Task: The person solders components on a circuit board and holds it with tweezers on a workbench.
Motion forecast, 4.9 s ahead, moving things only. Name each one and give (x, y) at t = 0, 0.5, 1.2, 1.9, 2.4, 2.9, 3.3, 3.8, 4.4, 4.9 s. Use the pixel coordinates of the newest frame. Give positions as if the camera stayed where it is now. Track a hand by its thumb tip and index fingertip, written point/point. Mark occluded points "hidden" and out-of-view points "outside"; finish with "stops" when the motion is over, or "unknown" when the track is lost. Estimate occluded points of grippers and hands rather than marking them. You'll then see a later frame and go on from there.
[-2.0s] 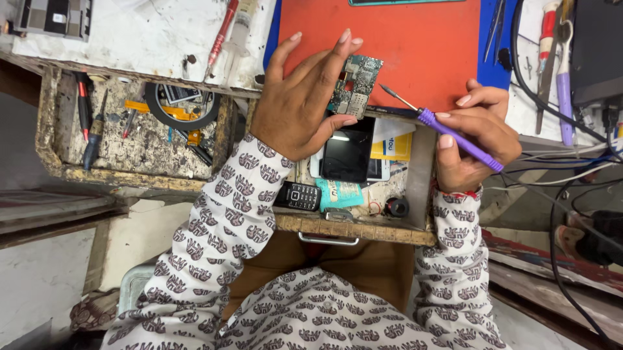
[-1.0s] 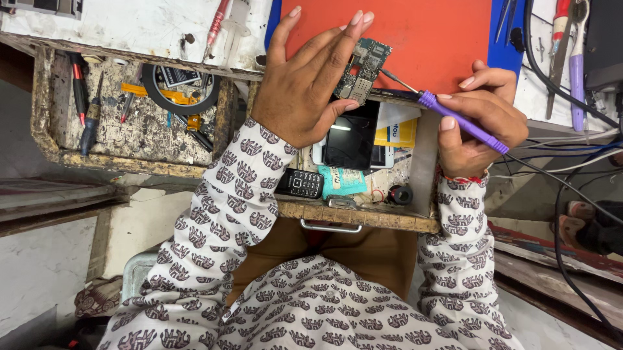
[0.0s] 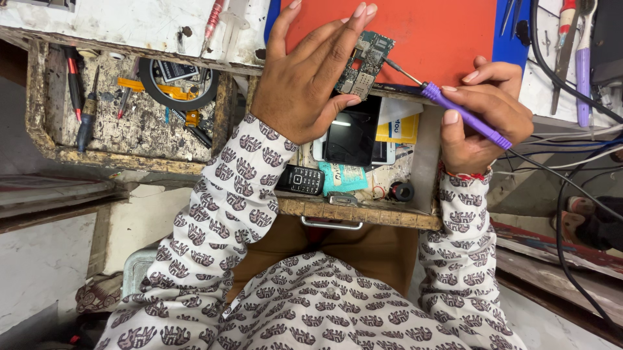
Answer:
right hand: (444, 104)/(446, 85) (443, 108)/(446, 89) (447, 109)/(446, 93) (447, 108)/(447, 94) (447, 108)/(447, 94) (448, 109)/(448, 94) (446, 111)/(446, 95) (446, 109)/(446, 93) (443, 111)/(443, 97) (444, 115)/(445, 99)

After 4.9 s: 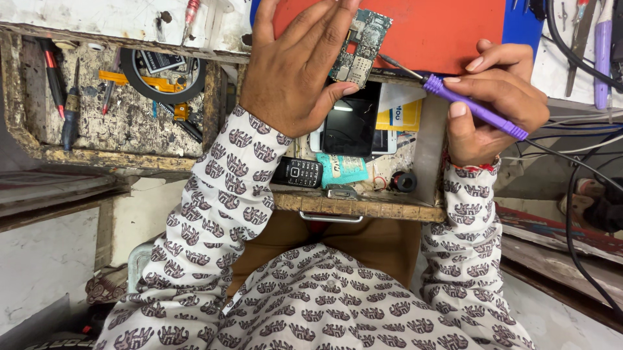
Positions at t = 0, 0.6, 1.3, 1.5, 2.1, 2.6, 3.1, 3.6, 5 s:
purple-handled soldering iron: (455, 97) (454, 98) (453, 98) (450, 98) (454, 97) (455, 83) (451, 102) stops
left hand: (352, 88)/(342, 0) (352, 88)/(344, 3) (353, 88)/(343, 4) (352, 88)/(343, 4) (357, 89)/(345, 2) (322, 67)/outside (328, 57)/(340, 42) (325, 69)/(342, 49) (326, 69)/(343, 49)
right hand: (451, 97)/(452, 80) (450, 98)/(450, 79) (449, 98)/(450, 80) (446, 99)/(447, 80) (453, 97)/(454, 76) (454, 89)/(460, 69) (438, 95)/(443, 87) (434, 99)/(440, 91) (436, 101)/(442, 93)

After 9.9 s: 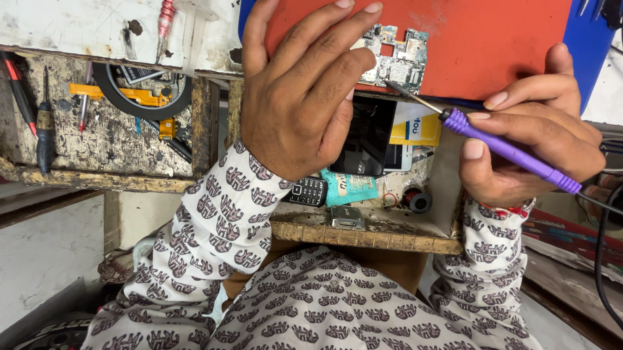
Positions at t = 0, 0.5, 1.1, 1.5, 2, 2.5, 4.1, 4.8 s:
purple-handled soldering iron: (484, 138) (485, 139) (484, 138) (498, 140) (508, 131) (503, 131) (496, 127) (495, 127)
left hand: (333, 84)/(363, 65) (333, 83)/(365, 64) (335, 81)/(365, 64) (335, 83)/(364, 65) (369, 88)/(354, 41) (374, 99)/(362, 19) (376, 104)/(371, 23) (377, 103)/(371, 22)
right hand: (471, 136)/(477, 117) (472, 136)/(477, 117) (470, 131)/(477, 117) (480, 133)/(489, 116) (501, 130)/(510, 112) (494, 129)/(506, 110) (480, 119)/(492, 105) (478, 123)/(493, 105)

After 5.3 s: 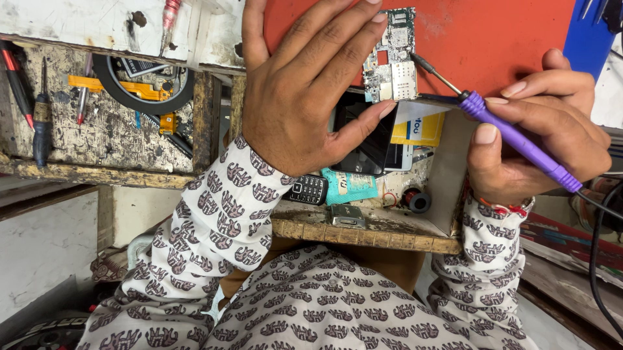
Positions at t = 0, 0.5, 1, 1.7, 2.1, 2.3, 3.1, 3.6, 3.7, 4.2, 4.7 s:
purple-handled soldering iron: (497, 123) (508, 126) (509, 128) (510, 132) (507, 129) (506, 128) (504, 126) (504, 127) (509, 129) (505, 128) (503, 129)
left hand: (381, 98)/(379, 17) (380, 99)/(376, 17) (380, 102)/(379, 19) (355, 115)/(353, 40) (355, 116)/(354, 40) (355, 117)/(355, 40) (359, 115)/(353, 38) stops
right hand: (481, 121)/(497, 103) (493, 115)/(507, 104) (493, 118)/(508, 105) (498, 125)/(511, 112) (495, 122)/(508, 110) (493, 120)/(508, 108) (490, 124)/(507, 107) (492, 119)/(508, 107) (494, 122)/(508, 110) (493, 119)/(506, 108) (490, 118)/(502, 106)

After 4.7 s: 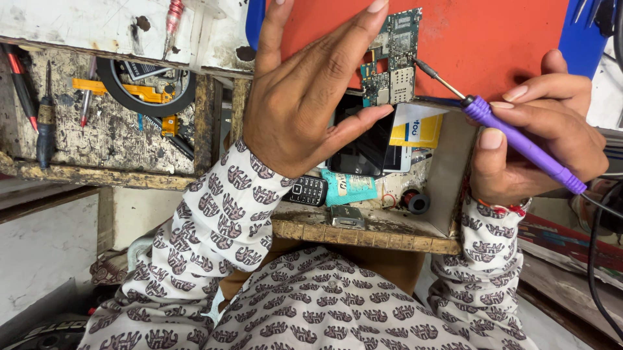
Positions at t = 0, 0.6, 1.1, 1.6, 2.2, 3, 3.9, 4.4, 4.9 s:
small phone circuit board: (390, 58) (392, 59) (385, 57) (410, 17) outside stops
purple-handled soldering iron: (501, 128) (503, 130) (574, 142) (594, 121) (593, 88) (594, 88) outside (547, 98) (550, 54)
left hand: (363, 115)/(354, 37) (368, 114)/(360, 37) (397, 117)/(399, 13) (405, 81)/outside (422, 72)/outside (426, 50)/outside unknown
right hand: (488, 118)/(500, 106) (491, 123)/(504, 107) (556, 151)/(587, 118) (575, 124)/(618, 77) (566, 100)/(610, 40) (546, 110)/(608, 55) (580, 92)/(604, 42) (542, 87)/(548, 63) (533, 35)/(572, 4)

